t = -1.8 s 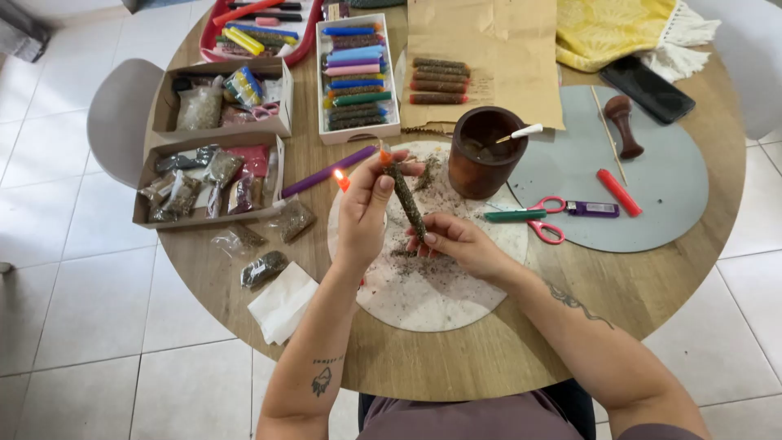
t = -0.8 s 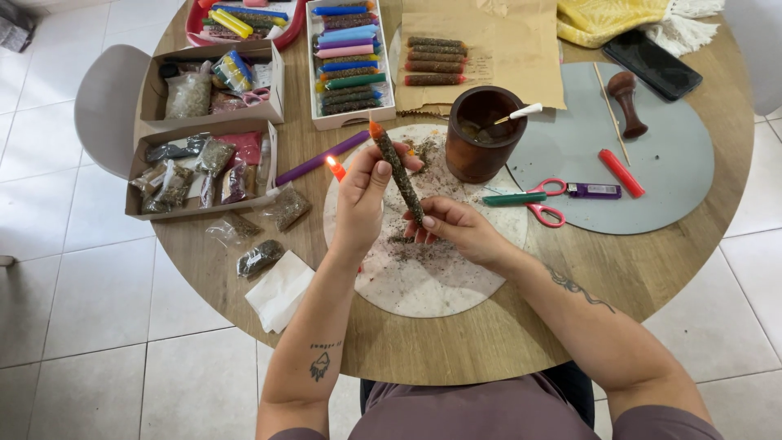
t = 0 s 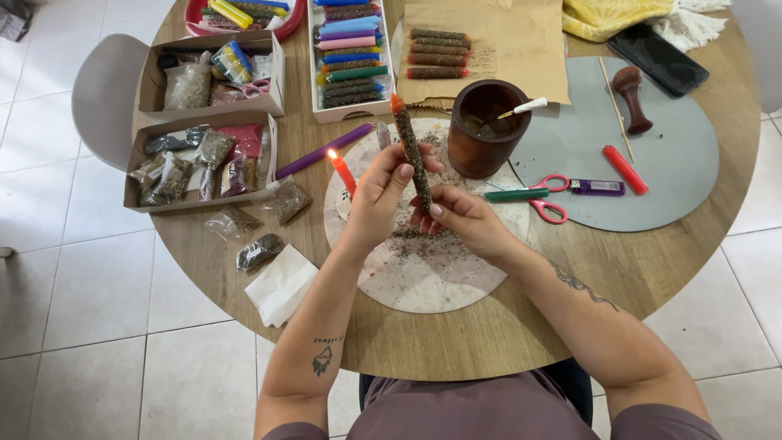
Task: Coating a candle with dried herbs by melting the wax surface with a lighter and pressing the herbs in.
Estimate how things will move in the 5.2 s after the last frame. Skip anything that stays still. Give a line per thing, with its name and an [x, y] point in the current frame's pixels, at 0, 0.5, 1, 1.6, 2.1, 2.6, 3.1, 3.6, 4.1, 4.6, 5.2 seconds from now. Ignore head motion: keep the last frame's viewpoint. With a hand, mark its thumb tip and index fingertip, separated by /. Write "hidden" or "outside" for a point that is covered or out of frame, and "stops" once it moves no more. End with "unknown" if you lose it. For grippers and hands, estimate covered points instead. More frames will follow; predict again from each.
herb-coated orange candle: [413, 155] [420, 147] [425, 144] [428, 142] [427, 141] [424, 140] [433, 141] [419, 135] [420, 133] [417, 127] [425, 133]
left hand: [410, 164]/[429, 146] [414, 166]/[431, 150] [423, 170]/[438, 149] [432, 176]/[443, 154] [438, 177]/[438, 156] [433, 174]/[444, 158] [437, 176]/[452, 155] [429, 170]/[439, 145] [435, 176]/[446, 147] [439, 180]/[442, 144] [434, 172]/[443, 154]
right hand: [433, 206]/[421, 197] [436, 202]/[424, 193] [440, 197]/[427, 187] [442, 195]/[432, 177] [437, 200]/[432, 184] [436, 199]/[437, 192] [441, 199]/[441, 187] [429, 209]/[428, 194] [429, 212]/[435, 184] [440, 197]/[435, 186] [456, 188]/[440, 188]

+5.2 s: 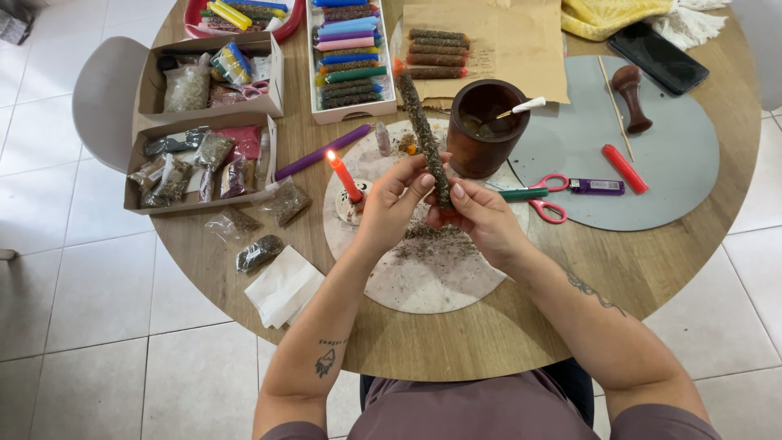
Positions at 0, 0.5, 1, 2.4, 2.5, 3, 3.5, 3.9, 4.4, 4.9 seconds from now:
herb-coated orange candle: [423, 133] [414, 133] [416, 142] [444, 248] stops
gold spoon with white handle: [517, 109] [517, 109] [517, 109] [517, 109] [517, 109] [517, 109] [508, 120] [502, 128] [518, 113] hidden
left hand: [432, 172]/[441, 154] [431, 173]/[439, 154] [437, 177]/[443, 164] [393, 255]/[388, 241] [391, 257]/[387, 245] [395, 255]/[385, 242] [396, 261]/[392, 249] stops
right hand: [455, 188]/[438, 189] [451, 187]/[442, 177] [456, 194]/[445, 184] [490, 250]/[489, 229] [494, 248]/[493, 223] [550, 163]/[553, 159] [507, 99]/[506, 100] [517, 119]/[503, 124] [537, 105]/[523, 113] [507, 124]/[504, 124]

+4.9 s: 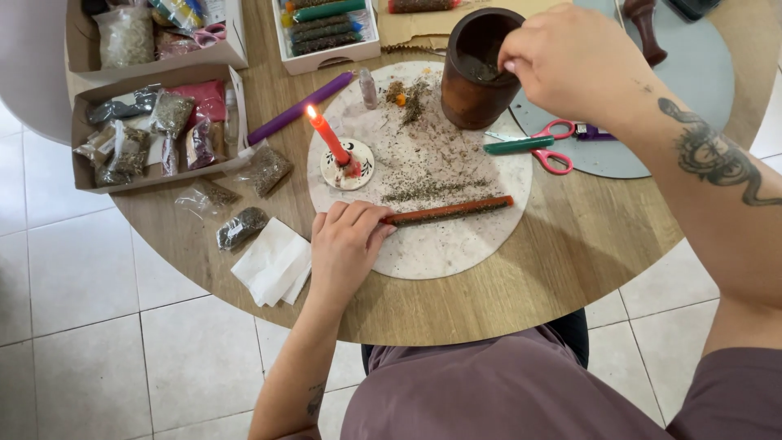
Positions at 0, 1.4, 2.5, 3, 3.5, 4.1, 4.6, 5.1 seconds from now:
herb-coated orange candle: [446, 211] [443, 211] [428, 214] [429, 214] [433, 212] [433, 212] [437, 210] [439, 209]
gold spoon with white handle: hidden [534, 51] [421, 196] [421, 195] [435, 198] [441, 194] [446, 195] [451, 192]
right hand: [515, 62]/[510, 63] [542, 50]/[542, 47] [427, 194]/[409, 187] [429, 193]/[409, 190] [446, 194]/[426, 195] [453, 195]/[432, 191] [460, 195]/[436, 194] [465, 193]/[441, 184]

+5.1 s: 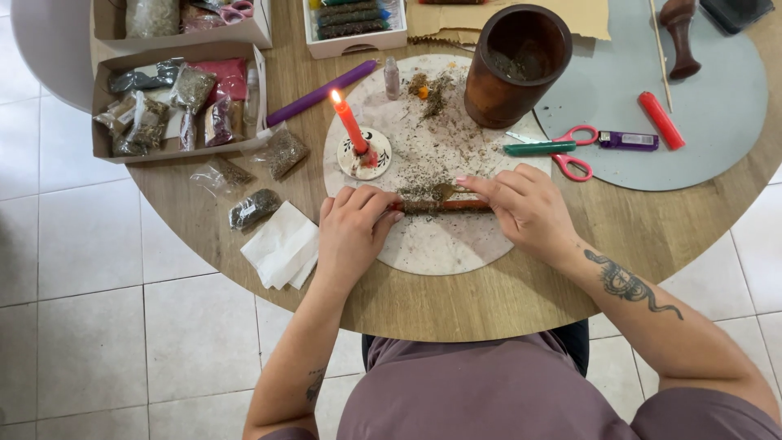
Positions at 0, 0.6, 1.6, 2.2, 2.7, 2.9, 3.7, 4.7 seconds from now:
gold spoon with white handle: [470, 189] [483, 190] [497, 192] [512, 186] [516, 63] [538, 61] [528, 195] [538, 192]
right hand: [483, 192]/[460, 180] [497, 193]/[475, 180] [514, 197]/[494, 189] [544, 191]/[518, 189] [534, 48]/[517, 56] [553, 55]/[532, 62] [529, 194]/[517, 182] [553, 195]/[532, 186]

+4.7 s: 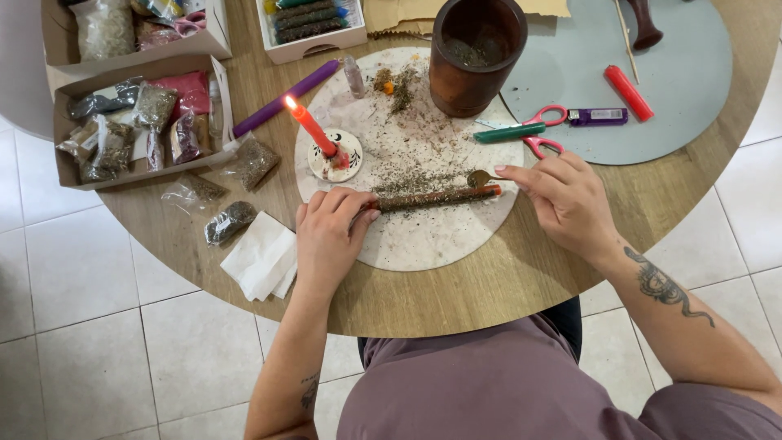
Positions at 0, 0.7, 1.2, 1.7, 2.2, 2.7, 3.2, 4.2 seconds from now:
gold spoon with white handle: [507, 178] [524, 181] [509, 182] [473, 168] [487, 56] [514, 44] [479, 180] [466, 184]
right hand: [522, 180]/[501, 173] [541, 183]/[521, 176] [517, 183]/[499, 172] [508, 173]/[469, 161] [509, 38]/[500, 52] [527, 41]/[511, 45] [485, 180]/[470, 163] [476, 183]/[459, 176]

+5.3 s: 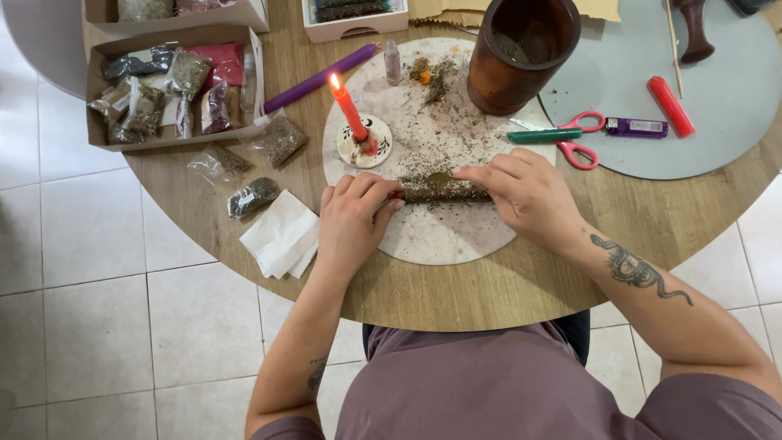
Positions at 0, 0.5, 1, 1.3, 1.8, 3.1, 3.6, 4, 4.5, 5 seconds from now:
herb-coated orange candle: [455, 193] [452, 194] [446, 195] [438, 194] [436, 197] [464, 196] [464, 196] [463, 195] [461, 197] [450, 196]
gold spoon with white handle: [466, 180] [440, 183] [428, 186] [415, 186] [354, 233] [577, 191] [566, 196] [589, 175] [557, 181] [557, 181]
short green candle: [545, 136] [545, 136] [545, 136] [545, 136] [545, 136] [545, 136] [545, 136] [545, 136] [524, 133] [376, 74]
right hand: [483, 178]/[458, 172] [466, 176]/[434, 173] [460, 181]/[430, 179] [456, 177]/[420, 171] [457, 178]/[419, 183] [599, 196]/[560, 184] [586, 196]/[549, 195] [584, 175]/[585, 175] [532, 134]/[538, 122] [371, 82]/[377, 66]

